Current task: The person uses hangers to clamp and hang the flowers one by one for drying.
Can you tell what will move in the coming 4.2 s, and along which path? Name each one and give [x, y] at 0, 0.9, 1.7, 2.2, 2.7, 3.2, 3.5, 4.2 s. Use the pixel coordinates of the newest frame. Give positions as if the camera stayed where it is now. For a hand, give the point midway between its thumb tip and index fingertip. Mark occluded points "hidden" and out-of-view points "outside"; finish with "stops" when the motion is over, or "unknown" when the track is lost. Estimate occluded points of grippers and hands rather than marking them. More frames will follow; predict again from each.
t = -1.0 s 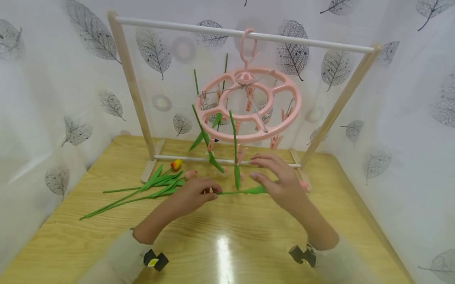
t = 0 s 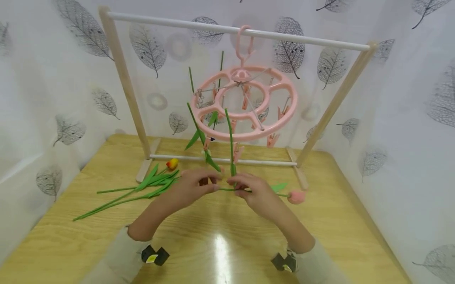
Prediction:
pink tulip: [273, 192] [233, 197] [230, 205] [226, 201] [231, 205] [236, 204] [233, 201] [226, 194]
left hand: [220, 183] [231, 179] [237, 183] [231, 178] [237, 185] [240, 187] [237, 185] [229, 177]
right hand: [230, 189] [238, 174] [234, 177] [265, 157] [242, 158] [247, 152] [259, 144] [288, 117]

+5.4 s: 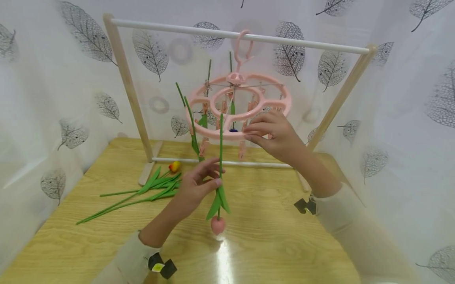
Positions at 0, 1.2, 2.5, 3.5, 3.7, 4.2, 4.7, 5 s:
pink tulip: [220, 188] [215, 183] [221, 182] [227, 168] [230, 168] stops
left hand: [221, 171] [215, 166] [221, 166] [226, 155] [228, 158] stops
right hand: [244, 136] [222, 131] [245, 150] [246, 148] [243, 149] [241, 151] [239, 149] [238, 147]

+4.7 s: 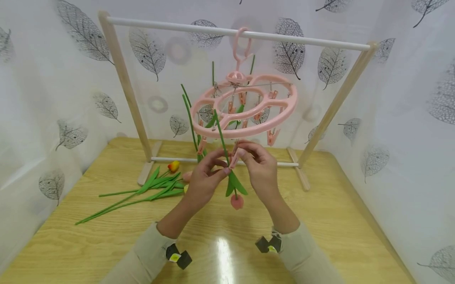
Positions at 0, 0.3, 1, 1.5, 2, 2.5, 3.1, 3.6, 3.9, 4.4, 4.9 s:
red and yellow tulip: [145, 187] [145, 187] [145, 187] [145, 187] [145, 187] [145, 187] [145, 187] [146, 191] [146, 191] [149, 190] [159, 194]
left hand: [229, 161] [228, 160] [218, 158] [196, 169] [169, 181] [149, 186] [125, 194] [123, 202] [124, 203] [122, 199] [134, 201]
right hand: [237, 149] [237, 147] [237, 151] [273, 139] [276, 122] [269, 125] [269, 126] stops

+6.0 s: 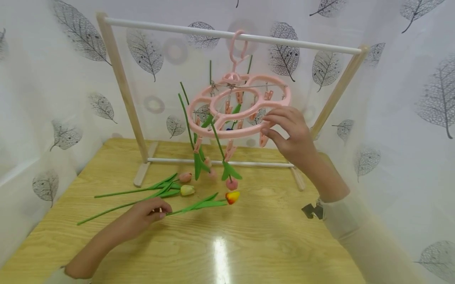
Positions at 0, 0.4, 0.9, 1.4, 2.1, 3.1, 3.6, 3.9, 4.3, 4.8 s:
red and yellow tulip: [194, 207] [218, 197] [243, 188] [248, 185] [230, 184] [235, 188] [235, 185] [232, 187] [230, 192] [235, 191]
left hand: [169, 214] [195, 207] [219, 194] [222, 189] [203, 169] [223, 170] [231, 177] [233, 179] [234, 181] [237, 184]
right hand: [263, 126] [255, 147] [222, 185] [225, 185] [227, 184] [233, 176] [235, 172] [233, 174] [236, 166] [240, 160]

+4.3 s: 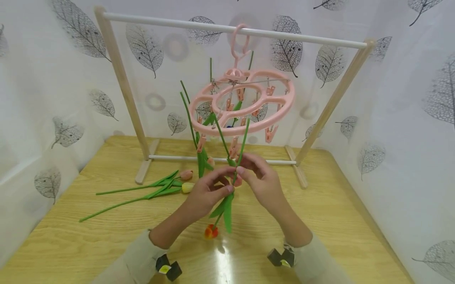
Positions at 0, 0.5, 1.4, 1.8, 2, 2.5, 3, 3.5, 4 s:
red and yellow tulip: [231, 192] [235, 191] [232, 189] [232, 189] [230, 189] [224, 183] [218, 176] [217, 175] [216, 170]
left hand: [235, 180] [238, 182] [234, 179] [234, 179] [232, 177] [225, 171] [219, 165] [216, 164] [214, 159]
right hand: [237, 165] [241, 158] [287, 108] [280, 116] [273, 121] [257, 129] [235, 126] [227, 122] [234, 116]

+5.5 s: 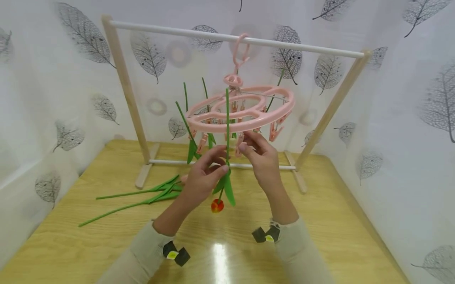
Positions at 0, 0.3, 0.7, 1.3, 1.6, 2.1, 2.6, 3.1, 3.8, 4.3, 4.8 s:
left hand: [227, 158] [226, 157] [226, 157] [226, 157] [227, 158] [227, 158] [228, 158] [228, 158] [223, 155] [223, 155] [215, 152]
right hand: [239, 138] [241, 141] [241, 143] [236, 145] [235, 146] [234, 146] [233, 143] [231, 144] [274, 129] [278, 107] [271, 116]

